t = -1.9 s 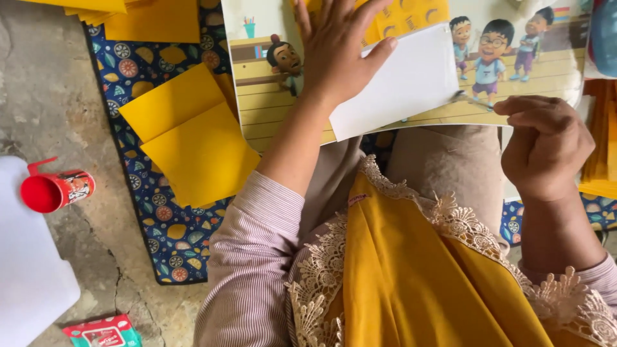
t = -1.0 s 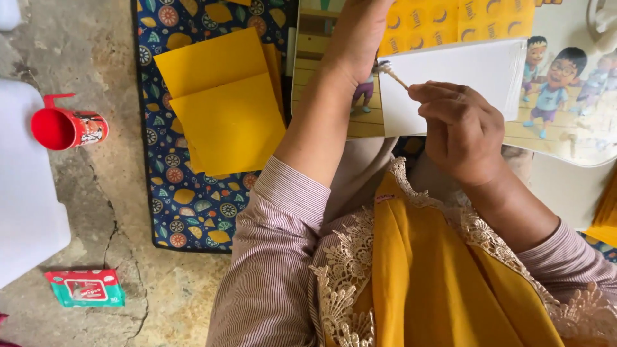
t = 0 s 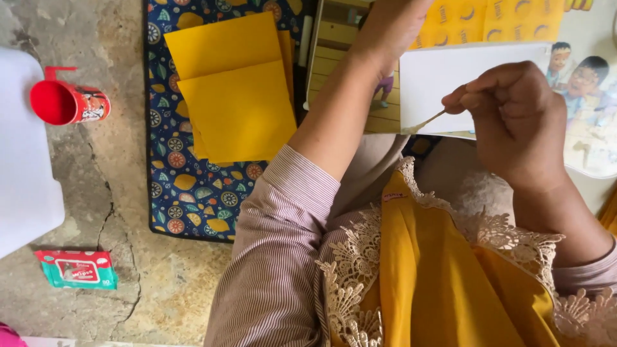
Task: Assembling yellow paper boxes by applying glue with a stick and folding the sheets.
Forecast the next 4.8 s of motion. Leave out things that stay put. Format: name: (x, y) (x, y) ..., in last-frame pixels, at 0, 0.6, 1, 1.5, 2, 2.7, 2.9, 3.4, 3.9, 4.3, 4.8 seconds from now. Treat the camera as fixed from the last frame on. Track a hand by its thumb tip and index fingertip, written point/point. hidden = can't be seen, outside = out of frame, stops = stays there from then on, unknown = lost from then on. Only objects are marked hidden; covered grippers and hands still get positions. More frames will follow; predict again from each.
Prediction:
thin glue applicator stick: (431, 119) (430, 63) (426, 63) (502, 64) (577, 64) (580, 68) (565, 56) (574, 61) (552, 112) (585, 47) (556, 112)
yellow folded paper sheet with white inner side: (472, 40) (450, 38) (463, 35) (488, 44) (482, 44) (480, 44) (478, 45) (484, 44) stops
left hand: outside outside outside outside/(446, 7) outside outside outside outside outside/(454, 2) outside outside/(457, 7)
right hand: (475, 92)/(482, 90) (482, 28)/(490, 34) (473, 58)/(473, 70) (549, 175)/(555, 175) outside outside outside outside outside outside outside

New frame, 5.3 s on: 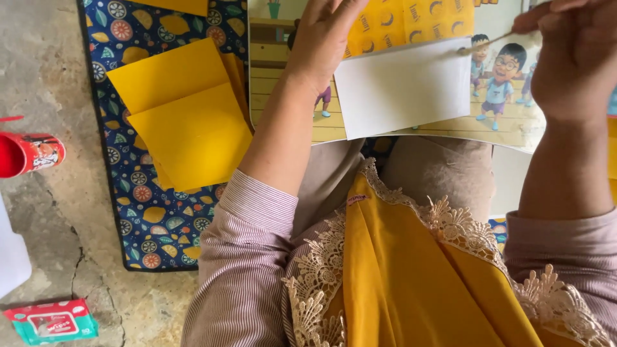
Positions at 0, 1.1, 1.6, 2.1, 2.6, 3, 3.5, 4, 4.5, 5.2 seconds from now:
thin glue applicator stick: (492, 40) (491, 101) (427, 123) (380, 136) (350, 79) (353, 111) (376, 128) (358, 140) (486, 126) (505, 125)
yellow folded paper sheet with white inner side: (403, 45) (406, 46) (399, 50) (398, 51) (394, 48) (391, 51) (395, 49) (398, 48) (403, 47) (413, 41)
left hand: outside (364, 1)/(370, 28) (356, 6)/(364, 31) (353, 8)/(364, 37) (361, 9)/(368, 2) (359, 7)/(371, 20) (357, 5)/(368, 26) (363, 6)/(372, 14) (361, 5)/outside (369, 10)/outside
right hand: (556, 16)/(560, 8) (554, 82)/(564, 83) (479, 112)/(497, 113) (425, 131)/(447, 129) (389, 74)/(394, 79) (393, 112)/(388, 125) (420, 135)/(433, 142) (391, 158)/(393, 161) (532, 140)/(552, 150) (544, 121)/(562, 128)

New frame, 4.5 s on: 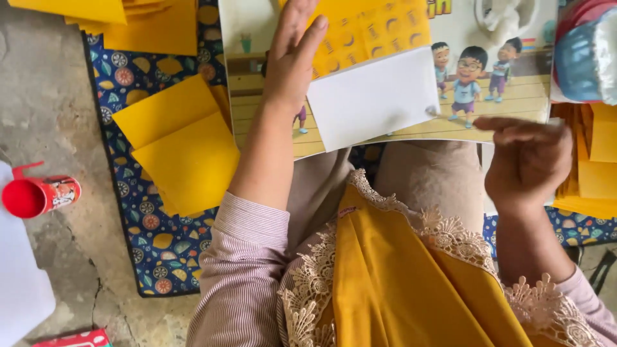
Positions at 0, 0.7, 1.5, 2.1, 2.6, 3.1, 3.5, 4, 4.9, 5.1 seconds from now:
thin glue applicator stick: (456, 119) (469, 116) (455, 88) (516, 129) outside (607, 113) (616, 110) (595, 114) outside outside
yellow folded paper sheet with white inner side: (366, 56) (375, 50) (374, 50) (378, 48) (390, 12) stops
left hand: (321, 24)/outside (330, 27)/outside (330, 28)/outside (332, 33)/outside (342, 30)/outside (344, 27)/outside (347, 31)/outside (352, 39)/outside (365, 49)/(361, 6) (365, 51)/(368, 10)
right hand: (501, 127)/(519, 135) (510, 108)/(525, 112) (496, 97)/(509, 105) (565, 143)/(587, 151) outside (581, 141)/(596, 130) (591, 137)/(594, 129) (554, 146)/(569, 137) (498, 156)/(501, 156) (534, 152)/(545, 160)

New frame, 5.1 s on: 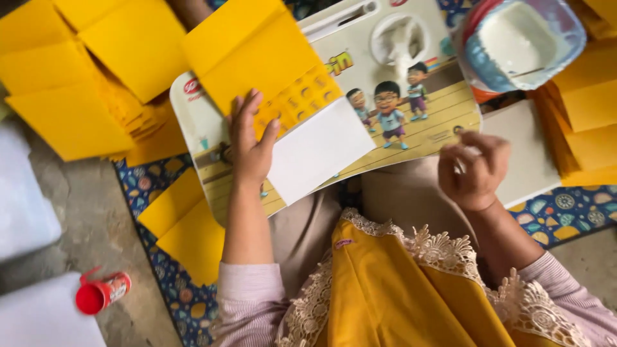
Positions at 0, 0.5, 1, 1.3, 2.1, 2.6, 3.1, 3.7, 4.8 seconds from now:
thin glue applicator stick: (529, 71) (508, 86) (485, 100) (487, 106) (489, 101) (484, 107) stops
yellow folded paper sheet with white inner side: (280, 91) (281, 91) (282, 91) (283, 90) (283, 91) (283, 90) (273, 97) (281, 98) (272, 104)
left hand: (275, 125)/(263, 99) (277, 125)/(268, 99) (279, 123)/(269, 99) (279, 124)/(269, 99) (280, 124)/(270, 100) (281, 125)/(270, 99) (285, 129)/(265, 104) (273, 124)/(273, 112) (265, 116)/(264, 103)
right hand: (448, 144)/(452, 149) (509, 94)/(506, 104) (466, 126)/(467, 120) (471, 124)/(473, 125) (472, 126)/(470, 127) (483, 127)/(472, 132) (353, 206)/(347, 190) (338, 219)/(329, 204) (369, 127)/(369, 107)

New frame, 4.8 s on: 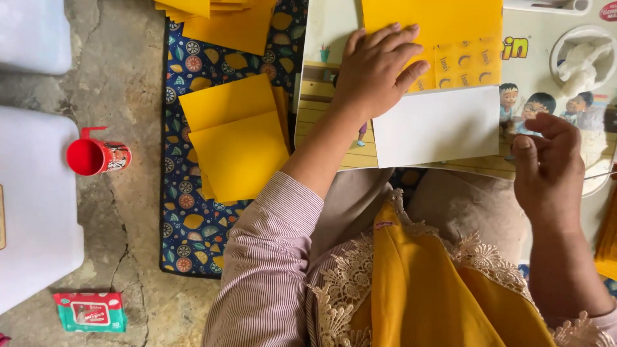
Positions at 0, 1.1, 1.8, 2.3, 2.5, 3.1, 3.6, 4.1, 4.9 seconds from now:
yellow folded paper sheet with white inner side: (436, 56) (438, 46) (440, 48) (448, 29) (447, 28) (442, 25) (434, 14) (432, 2) outside
left hand: (425, 65)/(418, 49) (430, 67)/(424, 53) (428, 62)/(425, 53) (375, 40)/(410, 5) (367, 41)/outside (392, 55)/(396, 1) (410, 69)/(408, 32) (415, 69)/(407, 27) (413, 68)/(404, 27)
right hand: (523, 143)/(540, 123) (548, 49)/(527, 43) (582, 126)/(511, 110) (429, 159)/(444, 89) (420, 147)/(435, 77) (404, 126)/(420, 69) (416, 89)/(428, 55) (407, 95)/(428, 41) (429, 48)/outside

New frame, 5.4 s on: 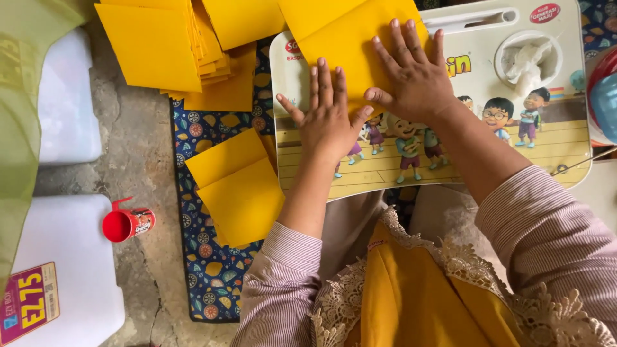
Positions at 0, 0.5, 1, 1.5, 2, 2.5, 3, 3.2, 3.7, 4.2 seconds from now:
yellow folded paper sheet with white inner side: (357, 40) (370, 53) (369, 53) (363, 49) (359, 50) (349, 56) (329, 137) (332, 145) (331, 137) (330, 137)
left hand: (368, 102)/(337, 69) (372, 100)/(340, 64) (359, 118)/(344, 68) (360, 117)/(345, 68) (355, 119)/(309, 81) (338, 143)/(295, 103) (322, 206)/(278, 175) (320, 202)/(281, 174) (396, 173)/(366, 126) (389, 170)/(379, 133)
right hand: (366, 96)/(377, 40) (489, 32)/outside (517, 36)/(462, 6) (357, 80)/(377, 35) (377, 67)/(419, 21) (445, 77)/(447, 45) (436, 160)/(420, 123) (412, 163)/(418, 133) (422, 193)/(419, 129) (422, 197)/(413, 132)

